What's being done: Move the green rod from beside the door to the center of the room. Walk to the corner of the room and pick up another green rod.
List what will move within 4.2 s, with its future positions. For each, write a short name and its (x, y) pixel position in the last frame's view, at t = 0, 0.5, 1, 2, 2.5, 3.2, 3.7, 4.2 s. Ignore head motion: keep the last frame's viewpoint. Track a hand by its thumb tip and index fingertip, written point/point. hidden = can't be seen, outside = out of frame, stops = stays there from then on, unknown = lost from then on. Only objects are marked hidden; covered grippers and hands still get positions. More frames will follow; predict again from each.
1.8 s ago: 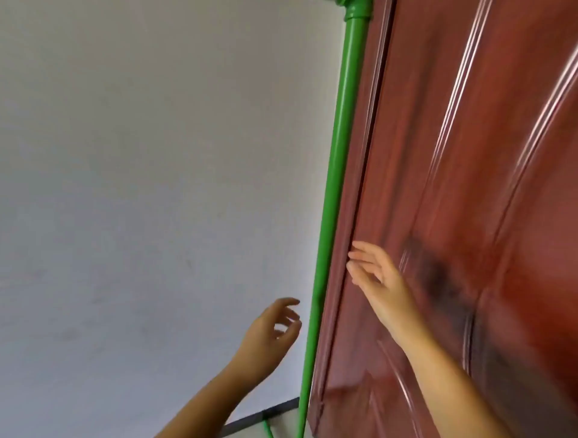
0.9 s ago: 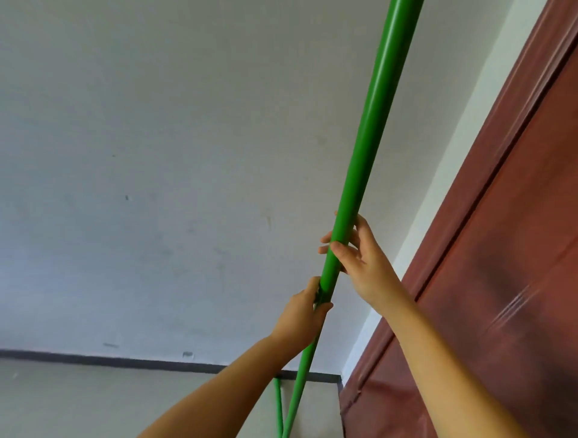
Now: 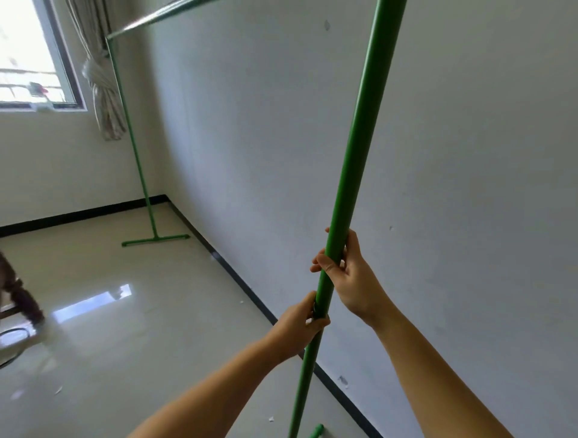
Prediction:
green rack pole with T-shaped foot: (341, 217) (264, 191) (226, 167) (203, 264) stops
left hand: (328, 319)/(328, 302) (251, 268)/(252, 256) (227, 216)/(225, 209) (203, 206)/(197, 196) (140, 304)/(136, 300) outside (12, 223)/(8, 213) (8, 184)/(8, 177)
right hand: (318, 254)/(324, 230) (230, 210)/(237, 193) (208, 170)/(214, 158) (210, 186)/(219, 164) (213, 290)/(210, 272) (93, 282)/(91, 263) (89, 215)/(90, 204) (79, 185)/(81, 178)

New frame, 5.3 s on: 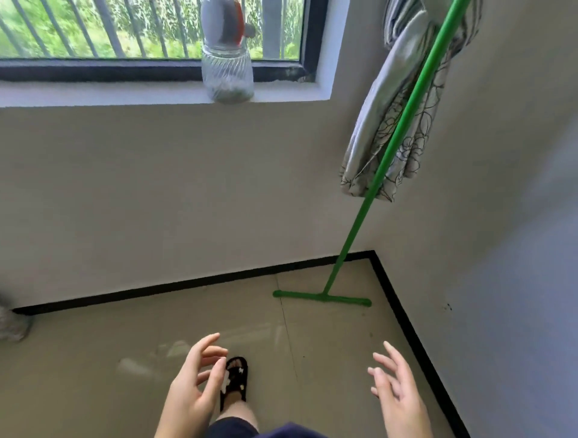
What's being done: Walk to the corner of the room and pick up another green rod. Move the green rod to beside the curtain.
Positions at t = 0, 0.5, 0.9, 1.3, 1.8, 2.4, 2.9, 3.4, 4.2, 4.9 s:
green rack pole with T-shaped foot: (394, 144) (394, 144) (394, 144) (459, 112) (395, 167) outside outside outside hidden hidden
left hand: (225, 366)/(229, 343) (275, 196)/(286, 179) (392, 92)/(409, 76) (411, 85)/(425, 78) (317, 122)/(325, 118) outside outside outside unknown
right hand: (371, 371)/(378, 346) (349, 236)/(363, 223) (393, 129)/(408, 128) (388, 127)/(397, 124) (309, 158)/(311, 167) (46, 253)/(38, 264) outside outside outside outside

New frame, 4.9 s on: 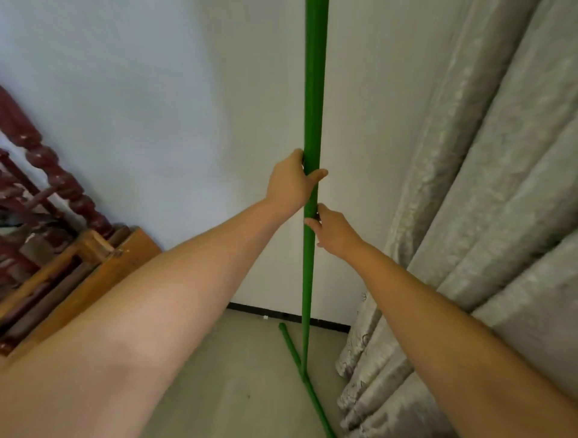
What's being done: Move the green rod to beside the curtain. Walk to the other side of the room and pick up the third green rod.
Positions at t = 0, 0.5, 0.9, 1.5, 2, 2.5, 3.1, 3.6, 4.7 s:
left hand: (328, 168)/(311, 164) (321, 173)/(309, 162) (205, 351)/(199, 323) outside unknown
right hand: (305, 216)/(307, 211) (304, 216)/(309, 207) (277, 318)/(275, 275) outside unknown

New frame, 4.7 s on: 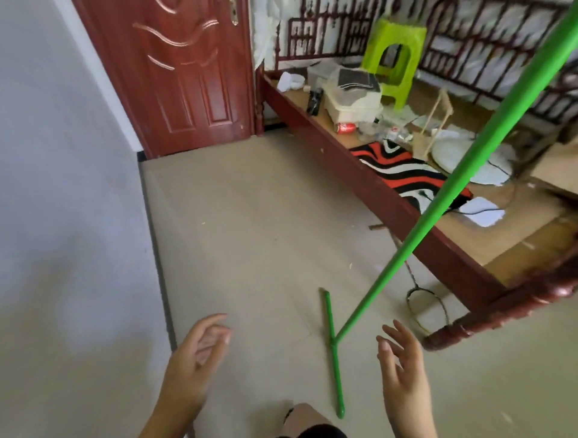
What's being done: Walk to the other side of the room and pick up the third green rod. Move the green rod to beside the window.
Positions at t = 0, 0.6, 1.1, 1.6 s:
green rack pole with T-shaped foot: (452, 190) (452, 190) (558, 179) outside
left hand: (231, 341)/(235, 324) (380, 192)/(395, 182) (479, 186)/(484, 193) outside
right hand: (379, 344)/(388, 323) (414, 241)/(441, 234) (426, 238)/(430, 236) outside

